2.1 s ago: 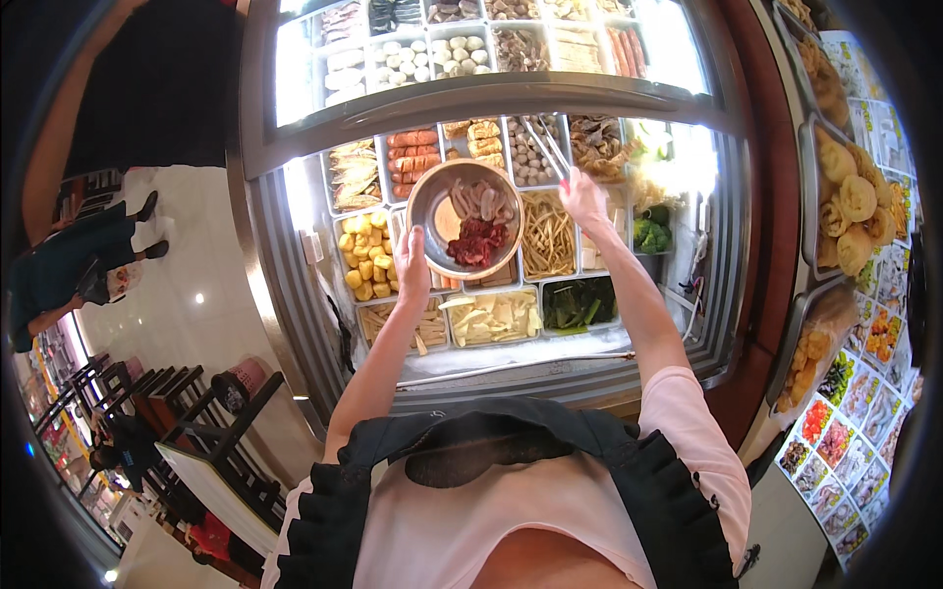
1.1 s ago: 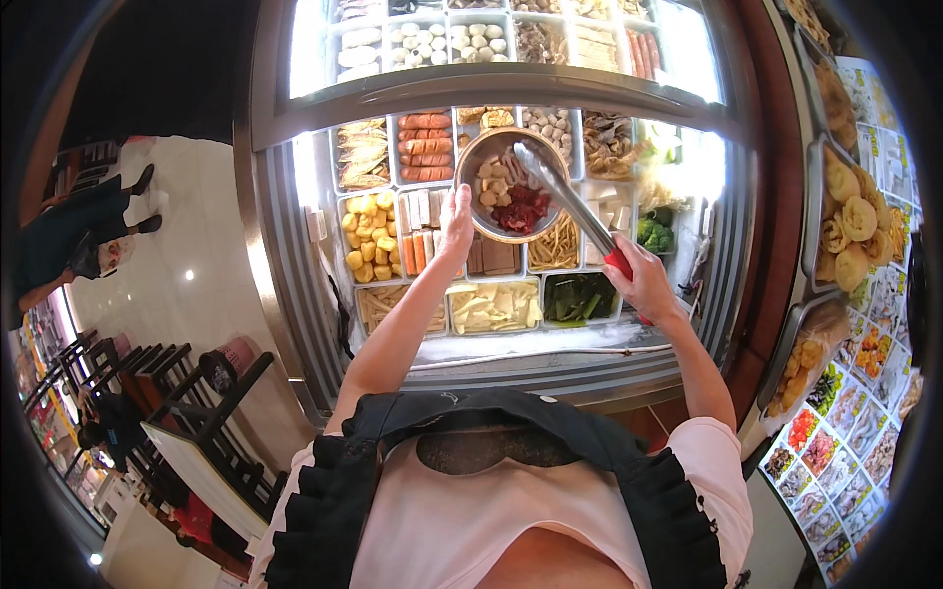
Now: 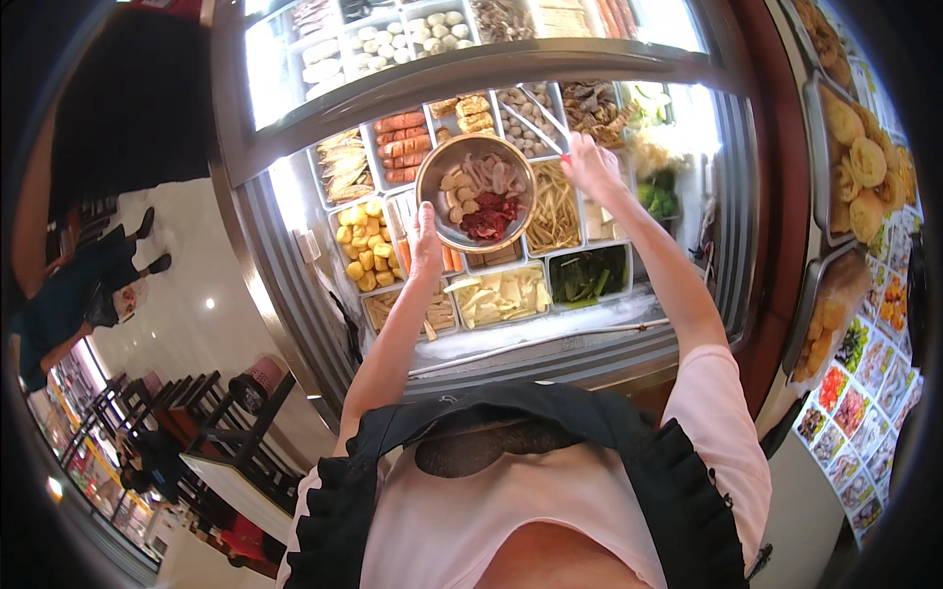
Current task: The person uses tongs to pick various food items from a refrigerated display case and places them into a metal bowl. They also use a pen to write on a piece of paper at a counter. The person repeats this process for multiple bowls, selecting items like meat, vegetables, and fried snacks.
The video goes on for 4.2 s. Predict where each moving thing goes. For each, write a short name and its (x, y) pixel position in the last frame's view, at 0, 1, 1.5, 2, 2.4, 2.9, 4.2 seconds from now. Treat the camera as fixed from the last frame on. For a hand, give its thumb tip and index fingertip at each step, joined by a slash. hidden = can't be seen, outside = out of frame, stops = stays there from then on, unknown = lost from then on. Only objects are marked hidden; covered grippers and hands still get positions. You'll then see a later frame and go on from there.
steel bowl with meat and meatballs: (476, 193) (474, 188) (481, 182) (503, 182) (512, 187) (495, 210) (417, 311)
red-handled metal tongs: (542, 125) (566, 143) (575, 158) (563, 217) (585, 240) (622, 223) (525, 140)
left hand: (419, 206)/(424, 200) (420, 199)/(420, 198) (431, 188)/(427, 191) (446, 188)/(443, 193) (453, 195)/(456, 192) (432, 225)/(449, 219) (362, 351)/(379, 333)
right hand: (569, 158)/(578, 149) (572, 142)/(563, 151) (579, 178)/(582, 178) (593, 256)/(593, 230) (627, 263)/(617, 275) (643, 257)/(635, 238) (533, 168)/(542, 123)

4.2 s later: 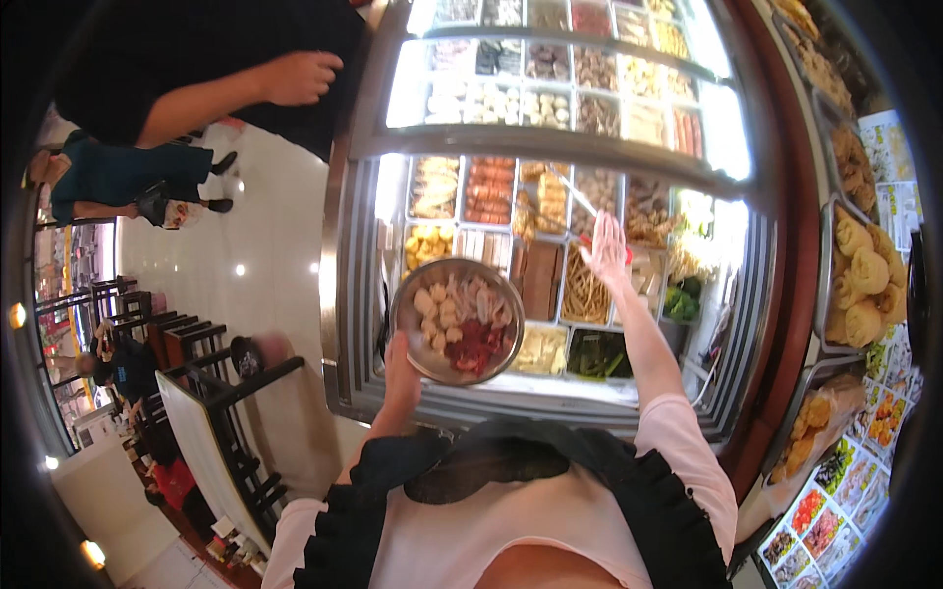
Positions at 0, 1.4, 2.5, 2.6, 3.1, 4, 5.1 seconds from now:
steel bowl with meat and meatballs: (457, 321) (426, 311) (415, 287) (418, 296) (430, 315) (287, 365) (167, 198)
sliding glass lid with metal bar: (557, 93) (557, 93) (544, 202) (550, 215) (556, 206) (602, 177) (602, 177)
left hand: (398, 333)/(417, 327) (364, 334)/(388, 313) (348, 317)/(373, 293) (349, 322)/(375, 296) (363, 335)/(387, 313) (254, 396)/(268, 374) (150, 216)/(165, 207)
right hand: (585, 249)/(604, 212) (583, 362)/(597, 336) (605, 254)/(615, 254) (602, 272)/(612, 270) (600, 271)/(612, 251) (487, 294)/(496, 272) (273, 243)/(280, 242)

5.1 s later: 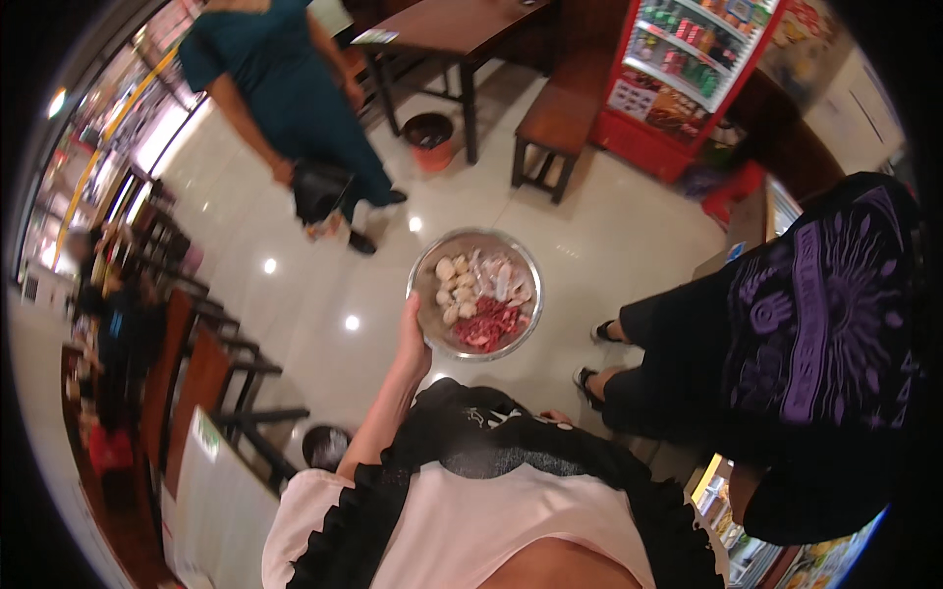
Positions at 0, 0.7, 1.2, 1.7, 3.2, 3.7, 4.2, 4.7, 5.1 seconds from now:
steel bowl with meat and meatballs: (474, 293) (643, 137) (725, 113) (787, 141) (838, 249) (829, 258) (833, 252) (860, 255) (873, 295)
left hand: (413, 293)/(434, 285) (616, 114)/(623, 125) (715, 89)/(717, 104) (787, 123)/(787, 131) (846, 237)/(841, 248) (840, 246)/(833, 257) (841, 240)/(836, 249) (866, 242)/(861, 253) (878, 284)/(874, 293)
right hand: (542, 419)/(542, 416) (614, 313)/(610, 321) (707, 250)/(704, 258) (763, 262)/(741, 269) (764, 227)/(756, 223) (766, 226)/(759, 223) (760, 230)/(750, 227) (750, 230)/(741, 230) (763, 215)/(756, 213)

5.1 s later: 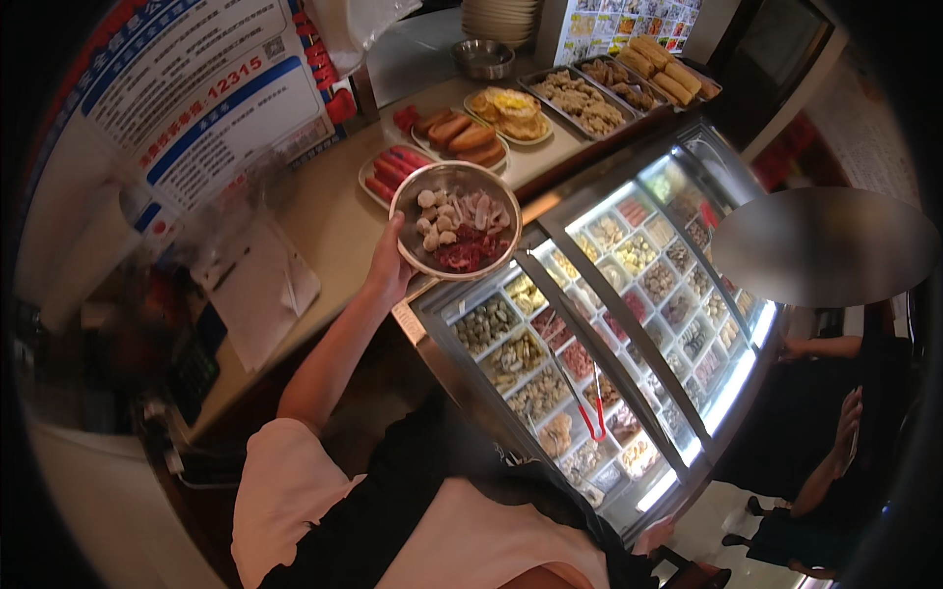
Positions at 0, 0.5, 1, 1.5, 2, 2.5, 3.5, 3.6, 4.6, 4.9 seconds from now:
steel bowl with meat and meatballs: (455, 219) (428, 78) (402, 85) (424, 75) stops
black pen: hidden hidden hidden (225, 261) (225, 271) (237, 285) (231, 282) (231, 282) (234, 272) (268, 247)
left hand: (399, 215)/(423, 214) (410, 84)/(406, 86) (399, 84)/(390, 88) (320, 308)/(328, 304) (261, 335)/(266, 329) (244, 322)/(248, 314) (253, 338)/(252, 332) stops
right hand: (672, 514)/(676, 517) (591, 444)/(595, 447) (599, 406)/(600, 406) (422, 274)/(413, 265) (246, 265)/(242, 264) (254, 285)/(244, 287) (232, 292)/(234, 292) (233, 293)/(234, 292) (235, 286)/(239, 288) (266, 257)/(275, 259)

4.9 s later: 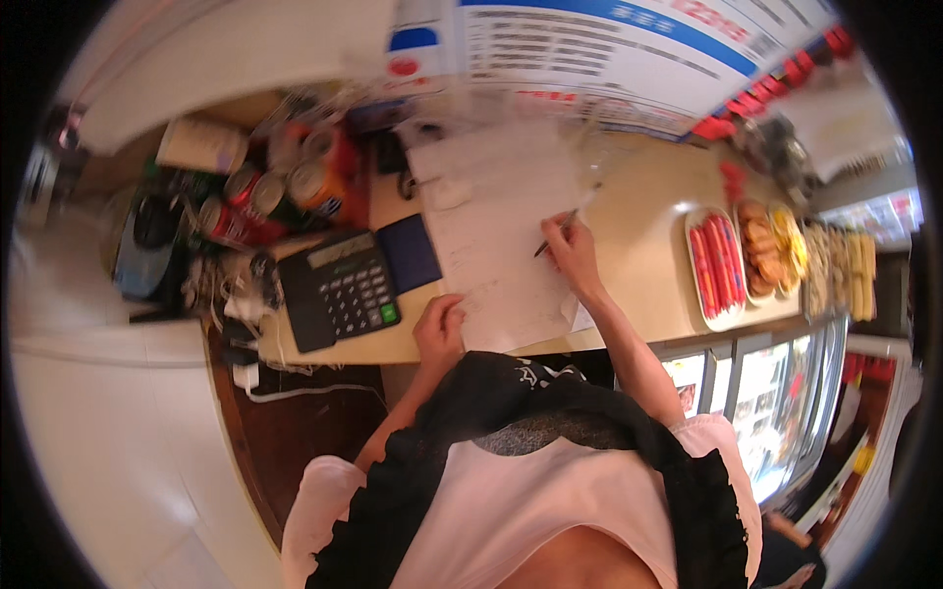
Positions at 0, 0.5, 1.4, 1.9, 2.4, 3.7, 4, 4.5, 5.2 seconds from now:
black pen: (564, 225) (563, 245) stops
empty steel bowl: (797, 174) (797, 174) (797, 174) (813, 185) (789, 168) (803, 171) (840, 184) (689, 406) (620, 442)
large sliding glass lid with metal bar: (738, 426) (738, 426) (738, 426) (738, 426) (738, 426) (738, 426) (738, 426) (730, 448) (748, 436)
left hand: (456, 309)/(458, 300) (533, 281)/(535, 279) (722, 404)/(733, 392) (808, 182)/(807, 169) (784, 139)/(782, 133) (815, 167)/(816, 163) (834, 171)/(829, 163) (704, 400)/(700, 395) (628, 434)/(626, 429)
right hand: (545, 226)/(548, 232) (589, 271)/(615, 244) (642, 470)/(647, 463) (650, 470)/(651, 465) (654, 458)/(651, 457) (635, 481)/(630, 480) (642, 491)/(656, 496) (673, 467)/(698, 469) (709, 454)/(730, 455)

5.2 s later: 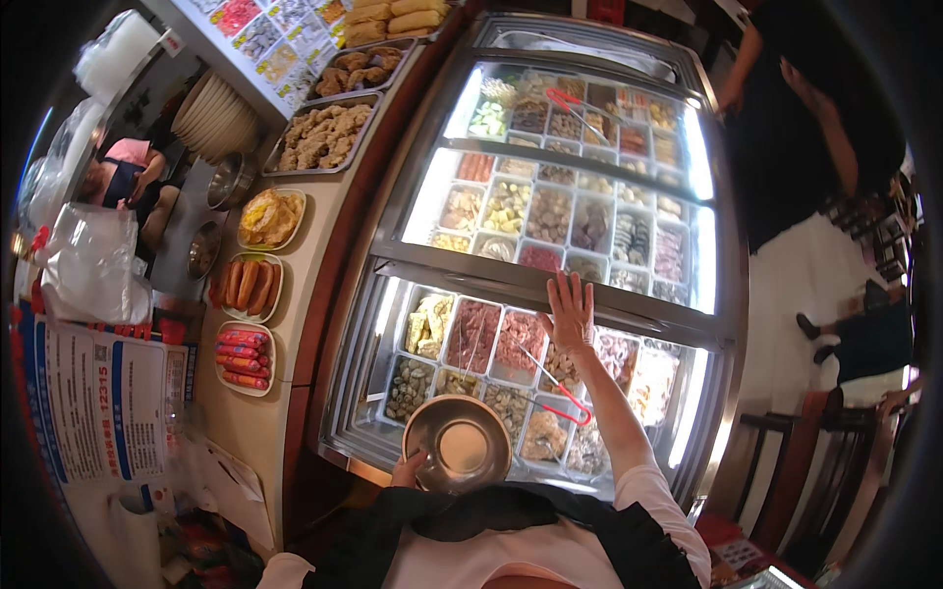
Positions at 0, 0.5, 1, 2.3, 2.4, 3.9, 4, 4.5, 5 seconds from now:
empty steel bowl: (457, 446) (458, 435) (448, 432) (360, 422) (358, 419) (363, 415) (374, 411) (420, 400) (429, 386)
large sliding glass lid with metal bar: (560, 224) (550, 164) (593, 202) stops
left hand: (423, 452)/(429, 445) (434, 444)/(437, 439) (423, 433)/(429, 432) (341, 431)/(346, 420) (340, 432)/(344, 422) (346, 434)/(346, 424) (356, 428)/(357, 421) (395, 411)/(397, 405) (398, 398)/(399, 393)
right hand: (544, 315)/(554, 280) (564, 237)/(573, 203) (572, 342)/(585, 314) (572, 476)/(591, 461) (564, 458)/(586, 437) (563, 416)/(567, 408) (563, 427)/(569, 418) (544, 410)/(551, 403) (550, 423)/(556, 416)

